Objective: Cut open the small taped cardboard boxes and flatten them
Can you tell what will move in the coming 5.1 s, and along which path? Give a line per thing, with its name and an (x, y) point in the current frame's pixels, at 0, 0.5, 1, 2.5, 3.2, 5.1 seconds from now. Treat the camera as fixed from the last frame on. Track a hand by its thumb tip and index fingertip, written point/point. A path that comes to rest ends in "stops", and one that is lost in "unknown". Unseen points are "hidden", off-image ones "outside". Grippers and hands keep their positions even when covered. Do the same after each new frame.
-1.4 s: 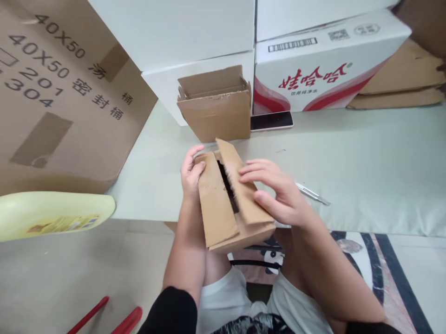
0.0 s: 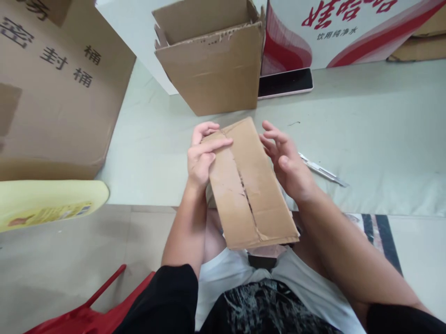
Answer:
small taped cardboard box: (249, 186) (209, 152) (263, 162) (271, 157) (267, 159) (272, 152)
white utility knife: (321, 170) (321, 170) (321, 170) hidden (322, 182) (373, 182)
right hand: (273, 160)/(255, 142) (250, 179)/(247, 129) (280, 149)/(267, 125) (320, 145)/(300, 147) (284, 160)/(282, 156) (337, 150)/(318, 138)

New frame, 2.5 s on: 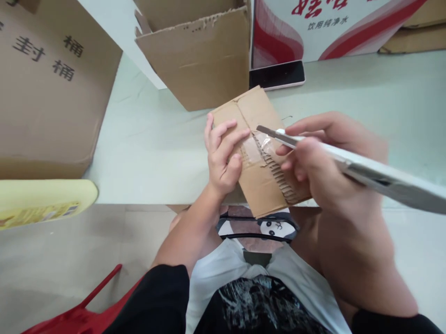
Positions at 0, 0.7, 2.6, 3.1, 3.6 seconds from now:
small taped cardboard box: (259, 151) (255, 153) (260, 145) (260, 131) (203, 132)
white utility knife: hidden (301, 174) (352, 171) (367, 176) (346, 164)
right hand: (303, 135)/(286, 139) (272, 154)/(269, 150) (323, 141)/(306, 131) (331, 128)/(330, 122) (279, 144)/(282, 130)

